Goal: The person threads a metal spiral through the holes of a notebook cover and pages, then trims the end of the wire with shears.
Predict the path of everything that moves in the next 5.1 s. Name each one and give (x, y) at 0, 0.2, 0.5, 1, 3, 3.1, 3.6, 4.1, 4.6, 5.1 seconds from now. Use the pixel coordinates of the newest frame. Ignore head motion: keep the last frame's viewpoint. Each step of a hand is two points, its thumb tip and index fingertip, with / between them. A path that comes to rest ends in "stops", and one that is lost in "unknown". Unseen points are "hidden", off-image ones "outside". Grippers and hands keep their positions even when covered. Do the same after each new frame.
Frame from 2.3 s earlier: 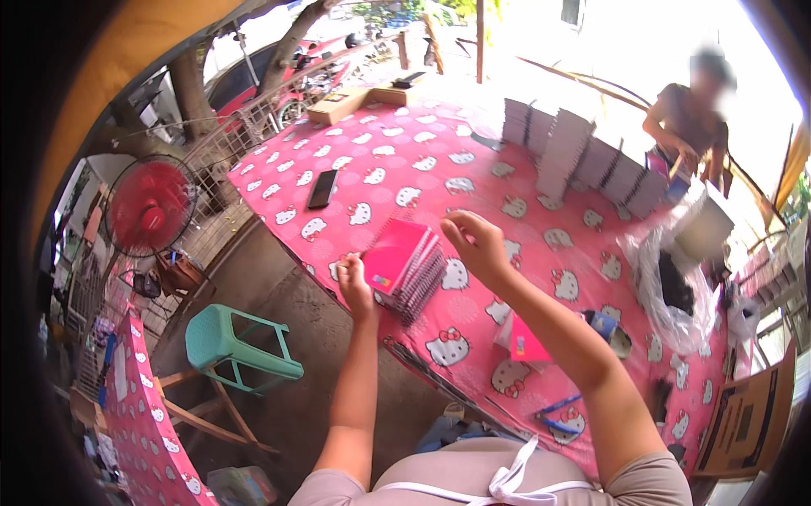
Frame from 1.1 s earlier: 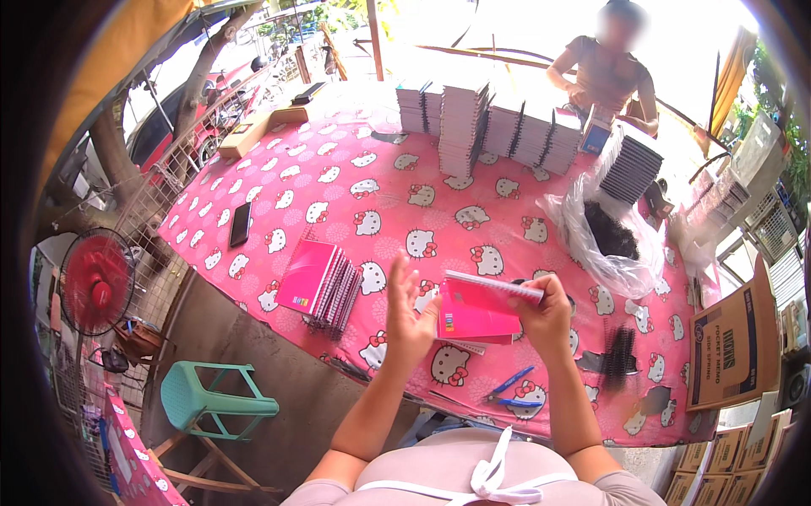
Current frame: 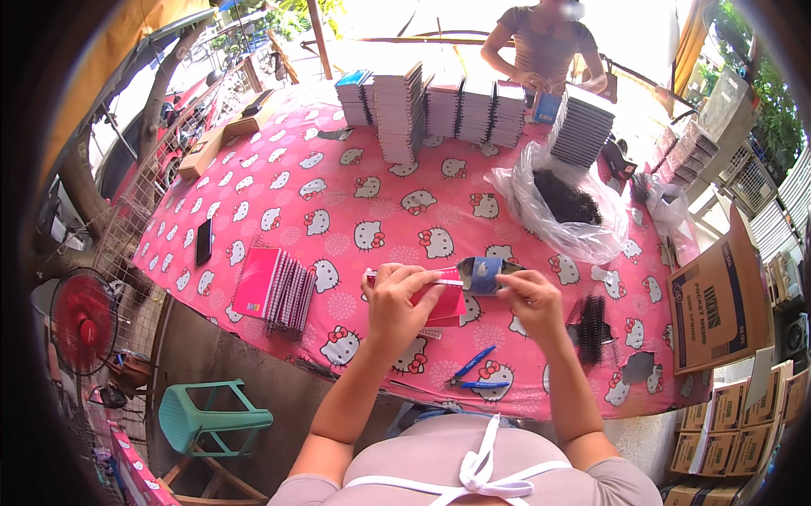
pink notebook: (418, 291) (421, 295) (420, 294) (420, 293) (420, 291) (427, 291) (427, 292) (421, 281) (403, 283) (262, 291)
blue-handled wire cutters: (471, 374) (471, 374) (471, 374) (471, 374) (474, 369) (481, 346) (454, 346) (433, 328) (436, 330) (494, 363)
black metal spiral: (494, 286) (501, 289) (488, 291) (468, 288) (446, 297) (448, 294) (451, 292) (439, 270) (416, 271) (340, 279)
left hand: (441, 290)/(437, 279) (447, 294)/(439, 283) (445, 293)/(438, 281) (442, 296)/(438, 281) (432, 323)/(429, 313) (435, 322)/(430, 312) (425, 313)/(423, 309) (408, 306)/(404, 305) (376, 301)/(362, 302) (286, 254)/(290, 228)
right hand: (505, 293)/(499, 278) (485, 290)/(485, 273) (480, 300)/(473, 288) (456, 290)/(464, 277) (473, 377)/(473, 350) (469, 368)/(475, 344) (456, 329)/(447, 329) (432, 339)/(442, 309) (435, 346)/(440, 320) (465, 286)/(477, 276)

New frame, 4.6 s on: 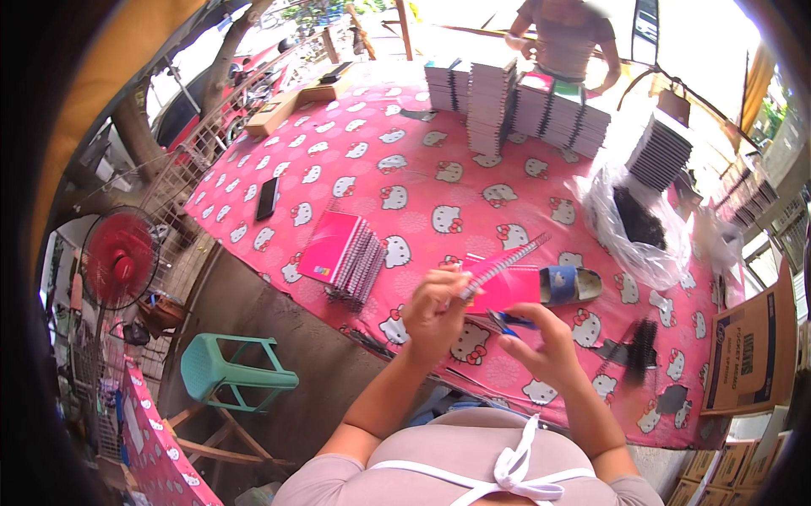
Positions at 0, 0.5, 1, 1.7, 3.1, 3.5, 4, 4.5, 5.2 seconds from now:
pink notebook: (497, 273) (331, 258) (333, 247) stops
pink notebook: (509, 290) (497, 291) (526, 277) (520, 280) (506, 291) (501, 289) (511, 289) stops
blue-handled wire cutters: (509, 325) (546, 369) stops
blue slide sandal: (569, 285) (569, 285) (569, 285) (569, 285) (569, 285) (569, 285) (569, 277) (578, 254) (569, 258)
black metal spiral: (504, 264) (428, 259) (349, 253) hidden hidden hidden hidden hidden hidden
black metal spiral: hidden hidden hidden (639, 348) (562, 295) (549, 292) (562, 292) (543, 280) (517, 269)
left hand: (462, 287)/(450, 285) (364, 225)/(371, 200) (479, 253)/(453, 201) (523, 288)/(523, 278) (524, 293)/(519, 278) (521, 295)/(518, 280) (523, 289)/(516, 270) (528, 275)/(517, 250) (478, 265)/(476, 253)
right hand: (505, 341)/(514, 317) (536, 288)/(548, 280) (538, 276)/(554, 267) (618, 325)/(630, 324) (546, 292)/(553, 282) (537, 293)/(544, 287) (568, 300)/(581, 276) (581, 260)/(575, 232) (580, 276)/(588, 256)

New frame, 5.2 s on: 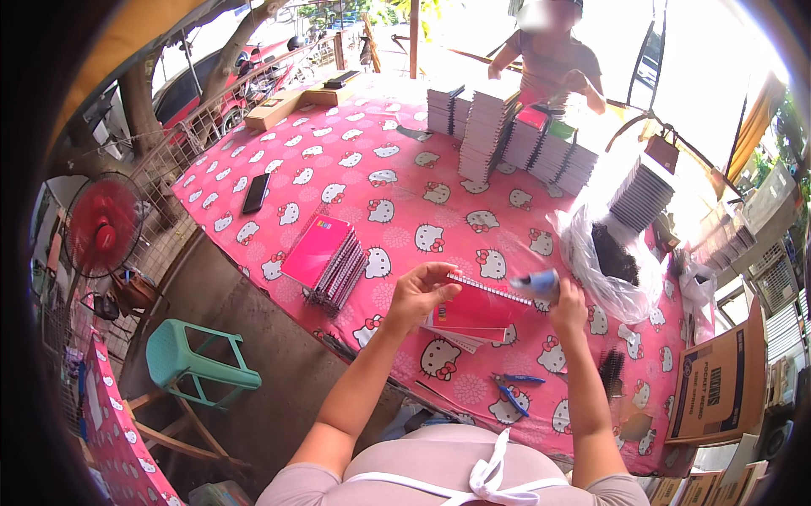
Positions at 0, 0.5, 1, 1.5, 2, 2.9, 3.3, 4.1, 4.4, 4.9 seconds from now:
pink notebook: (483, 305) (487, 302) (474, 308) (479, 307) (423, 278) (309, 248) stops
pink notebook: hidden (464, 295) (464, 295) (464, 295) (464, 295) (464, 295) (464, 295) (493, 299) (472, 314) (492, 313)
blue-handled wire cutters: (512, 388) (505, 383) (505, 369) (499, 360) (494, 370) hidden hidden hidden (505, 383) (505, 383)
blue slide sandal: (539, 285) (542, 307) stops
black metal spiral: (489, 290) (499, 295) (487, 317) (493, 313) (418, 257) (292, 238) (300, 237) hidden hidden hidden
left hand: (452, 283)/(451, 271) (479, 294)/(468, 277) (465, 338)/(464, 325) (465, 339)/(474, 329) (381, 282)/(371, 277) (258, 259)/(283, 251) (256, 261)/(287, 250) (436, 288)/(411, 254) (453, 308)/(449, 270) (488, 302)/(491, 296)
right hand: (548, 303)/(557, 284) (497, 399)/(516, 370) (495, 382)/(510, 358) (491, 373)/(509, 343) (489, 378)/(497, 361) (355, 189)/(350, 220) (361, 195)/(350, 221) (513, 302)/(529, 297) (477, 321)/(494, 307) (608, 360)/(617, 362)

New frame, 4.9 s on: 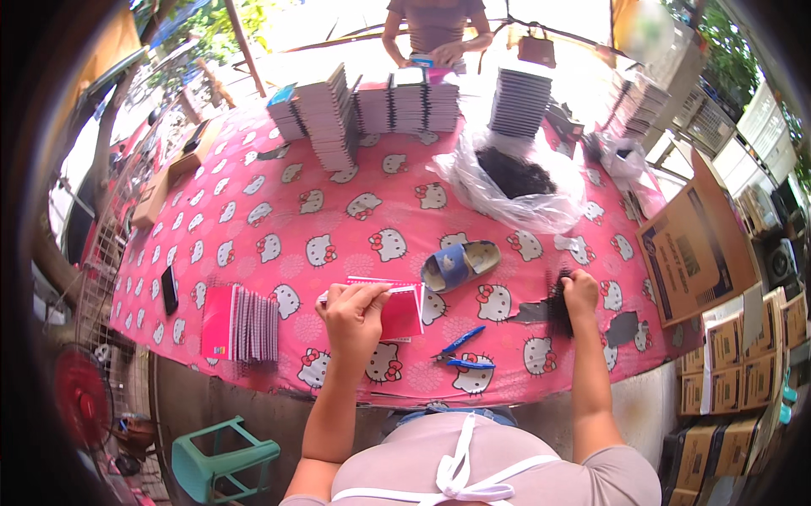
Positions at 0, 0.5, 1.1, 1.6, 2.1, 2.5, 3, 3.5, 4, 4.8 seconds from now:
pink notebook: (384, 311) (379, 313) (376, 317) (372, 317) (372, 320) (366, 324) (371, 326) stops
blue slide sandal: (460, 266) (460, 266) (460, 266) (460, 266) (455, 264) (506, 234) (433, 251) (441, 276) stops
black metal spiral: (563, 293) (450, 282) (431, 289) (415, 291) (439, 296) (434, 290) (429, 291) (429, 277) (408, 282) (403, 288)
left hand: (388, 293)/(387, 286) (400, 299)/(391, 292) (397, 305)/(391, 290) (397, 304)/(389, 291) (396, 310)/(386, 295) (405, 302)/(386, 282) (397, 299)/(380, 280) stops
right hand: (563, 276)/(573, 274) (434, 289)/(428, 273) (414, 292)/(417, 281) (412, 301)/(421, 286) (464, 267)/(460, 243) (457, 251)/(451, 232) (446, 270)/(427, 246) (449, 241)/(442, 228) (414, 292)/(409, 269) (403, 290)/(404, 276)

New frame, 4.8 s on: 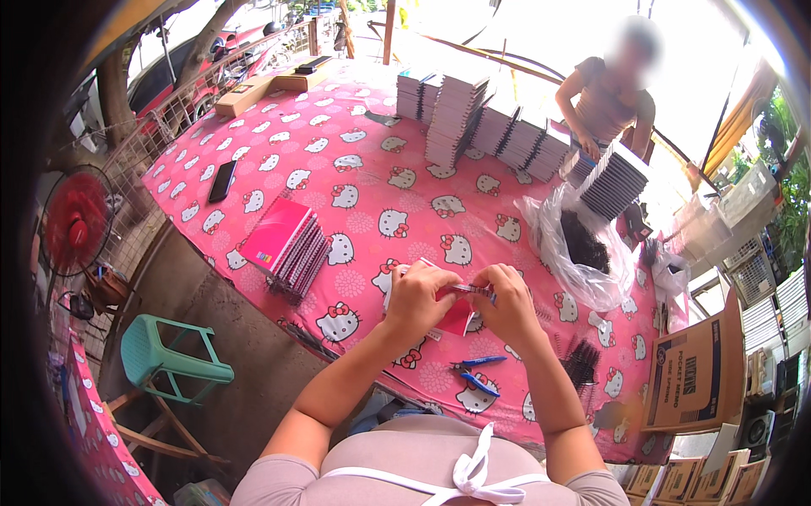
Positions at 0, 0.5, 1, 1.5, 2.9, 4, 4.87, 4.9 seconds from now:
pink notebook: (444, 306) (444, 306) (448, 303) (452, 305) (449, 301) (397, 261) (271, 223) (271, 223)
pink notebook: hidden hidden hidden hidden hidden (426, 301) (462, 293) (468, 293)
blue-handled wire cutters: (475, 372) (475, 372) (475, 372) (475, 372) (475, 372) (469, 356) (486, 378) (486, 378)
black metal spiral: (471, 290) (480, 289) (463, 282) (464, 288) (462, 291) (403, 251) (286, 229) (286, 229)
left hand: (454, 296)/(457, 280) (464, 295)/(468, 283) (453, 292)/(447, 267) (458, 298)/(444, 280) (432, 272)/(432, 262) (380, 263)/(375, 251) (410, 257)/(395, 227) (413, 260)/(393, 231)
right hand: (471, 292)/(477, 281) (478, 294)/(483, 283) (475, 288)/(479, 279) (514, 308)/(518, 284) (511, 304)/(521, 280) (459, 365)/(468, 348) (480, 297)/(493, 289) (480, 296)/(492, 289)

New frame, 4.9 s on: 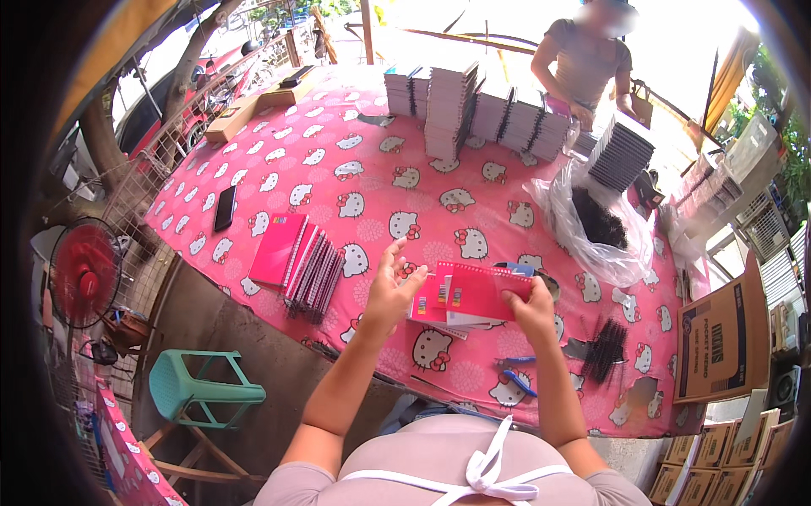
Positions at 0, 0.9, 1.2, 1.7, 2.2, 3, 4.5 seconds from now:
pink notebook: (489, 292) (467, 298) (470, 290) (463, 293) (462, 298) (463, 301) (450, 306)
blue slide sandal: (527, 281) (527, 283) (530, 282) (530, 282) (530, 282) (530, 282) (477, 256)
black metal spiral: hidden hidden (615, 333) (516, 287) (500, 288) (514, 295) (478, 291)
left hand: (429, 265)/(404, 237) (472, 287)/(467, 279) (476, 284)/(473, 276) (478, 290)/(477, 280) (474, 293)/(470, 281) (472, 293)/(473, 281) (422, 290)/(419, 265)
right hand: (501, 290)/(513, 281) (522, 308)/(534, 287) (585, 309)/(587, 299) (499, 293)/(496, 278) (499, 292)/(504, 276) (513, 267)/(519, 263) (481, 272)/(474, 244)

